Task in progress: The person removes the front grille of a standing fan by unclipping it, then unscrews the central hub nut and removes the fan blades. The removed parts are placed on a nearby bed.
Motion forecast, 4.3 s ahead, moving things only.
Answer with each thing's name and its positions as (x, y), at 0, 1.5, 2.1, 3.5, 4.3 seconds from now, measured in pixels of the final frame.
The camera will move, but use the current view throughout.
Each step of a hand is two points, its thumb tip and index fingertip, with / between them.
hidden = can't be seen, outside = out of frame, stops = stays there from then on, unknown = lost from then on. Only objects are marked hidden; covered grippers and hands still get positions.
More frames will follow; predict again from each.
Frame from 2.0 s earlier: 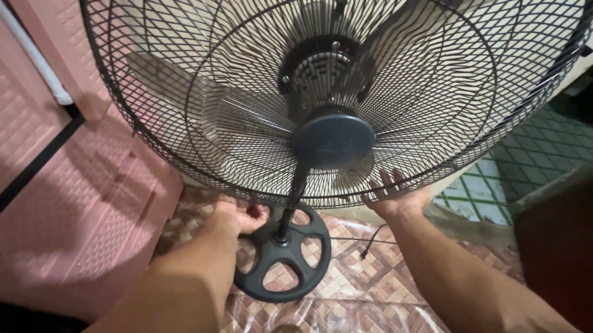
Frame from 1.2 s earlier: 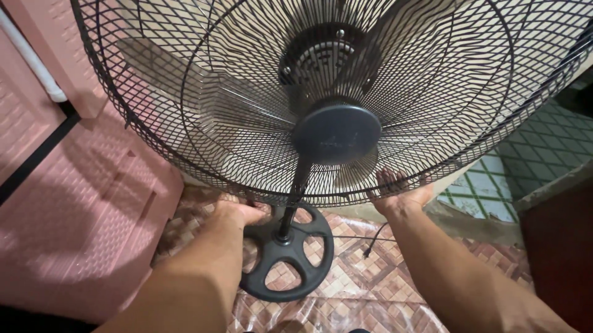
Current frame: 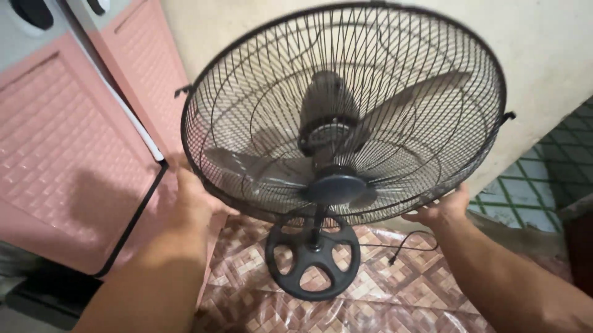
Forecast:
left hand: (193, 157)/(225, 161) (178, 158)/(218, 168) (170, 92)/(174, 98) (187, 97)/(182, 117) (176, 120)/(191, 151)
right hand: (461, 175)/(426, 173) (469, 170)/(432, 188) (474, 161)/(438, 163) (480, 156)/(443, 158) (479, 155)/(446, 160)

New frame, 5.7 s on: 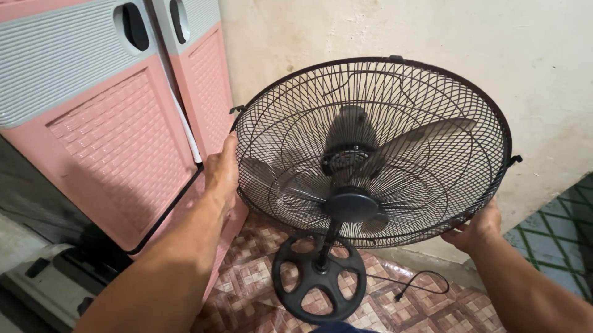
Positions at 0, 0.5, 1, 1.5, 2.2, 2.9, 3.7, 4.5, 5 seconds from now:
black wire front fan grille: (354, 187) (355, 186) (357, 187) (355, 187) (355, 189) (359, 190) stops
left hand: (233, 135)/(242, 159) (233, 135)/(234, 160) (237, 134)/(227, 156) (229, 134)/(232, 153) (225, 152)/(234, 169) (228, 170)/(232, 168) (227, 168)/(232, 171) (235, 188)/(240, 190) (277, 229)/(298, 236)
right hand: (491, 194)/(460, 199) (494, 189)/(462, 196) (492, 196)/(461, 202) (488, 192)/(465, 200) (495, 193)/(469, 205) (495, 196)/(470, 202) (498, 192)/(475, 205) (503, 198)/(478, 204) (497, 192)/(475, 198)

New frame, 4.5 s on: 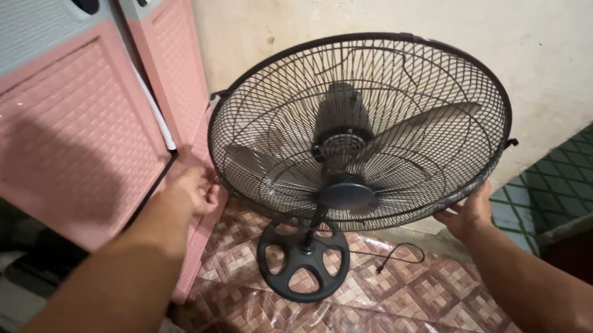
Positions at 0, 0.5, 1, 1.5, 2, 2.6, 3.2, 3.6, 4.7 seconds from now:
black wire front fan grille: (348, 176) (343, 172) (346, 172) (346, 174) (343, 176) (347, 183) (341, 184) (330, 184) (305, 185)
left hand: (206, 172)/(212, 174) (255, 214)/(277, 220) (268, 218)/(279, 217) (266, 220)/(276, 212) (255, 212)/(270, 212) (243, 209)/(271, 211) (210, 198)/(234, 196) (183, 175)/(218, 183) (93, 232)/(150, 211)
right hand: (484, 176)/(458, 182) (479, 170)/(455, 176) (476, 178)/(448, 183) (479, 184)/(452, 186) (479, 182)/(454, 186) (489, 179)/(464, 187) (481, 188)/(456, 194) (468, 189)/(438, 192) (441, 167)/(410, 175)

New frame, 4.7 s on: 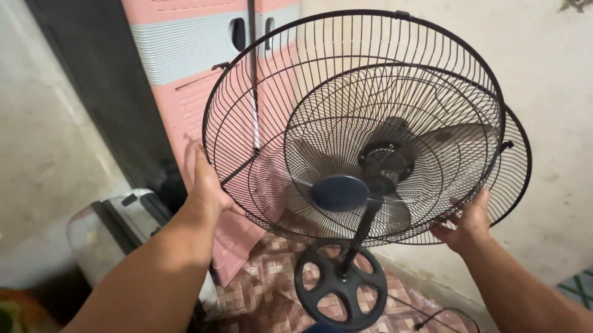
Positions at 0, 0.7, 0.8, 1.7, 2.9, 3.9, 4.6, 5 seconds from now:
black wire front fan grille: (341, 166) (315, 170) (309, 171) (132, 232) outside (19, 265) (26, 268) (26, 268)
left hand: (194, 145)/(226, 156) (145, 170)/(192, 176) (131, 177)/(168, 188) outside outside outside outside (11, 254)/outside
right hand: (483, 186)/(453, 196) (460, 172)/(433, 175) (453, 171)/(425, 175) (263, 167)/(240, 164) (121, 234)/(118, 231) (126, 229)/(125, 236) (121, 221)/(145, 213) (144, 186)/(167, 176)

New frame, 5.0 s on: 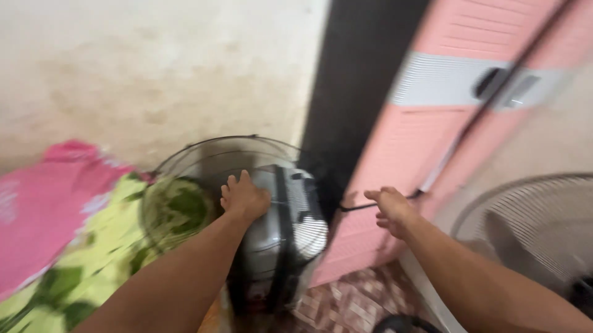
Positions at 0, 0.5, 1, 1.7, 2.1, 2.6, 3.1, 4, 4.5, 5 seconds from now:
black standing fan: (547, 250) (547, 250) (547, 250) (547, 250) outside outside outside outside stops
left hand: (262, 196)/(243, 171) (402, 218)/(387, 184) (553, 314)/(526, 259) outside outside outside outside outside stops
right hand: (368, 193)/(381, 191) (516, 245)/(525, 236) outside outside outside outside outside outside outside outside

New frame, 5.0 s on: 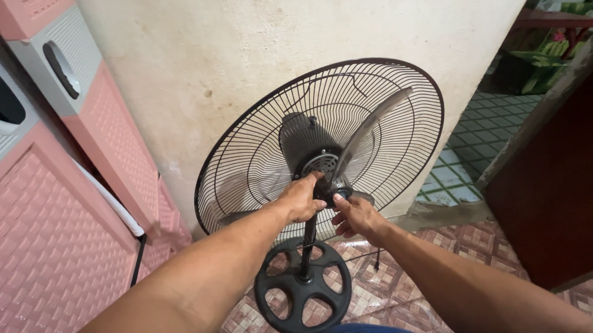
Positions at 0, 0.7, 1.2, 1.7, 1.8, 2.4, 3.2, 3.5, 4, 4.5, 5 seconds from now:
left hand: (327, 204)/(319, 173) (328, 203)/(323, 173) (328, 202)/(323, 173) (327, 203)/(322, 173) (327, 202)/(322, 172) (334, 203)/(322, 174) (333, 204)/(328, 177) stops
right hand: (338, 195)/(336, 210) (347, 192)/(335, 207) (349, 192)/(339, 205) (351, 192)/(333, 210) (352, 192)/(332, 209) (351, 192)/(339, 211) (340, 194)/(338, 211) (336, 196)/(341, 216) (337, 197)/(338, 217) (340, 198)/(337, 217) (349, 194)/(328, 211)

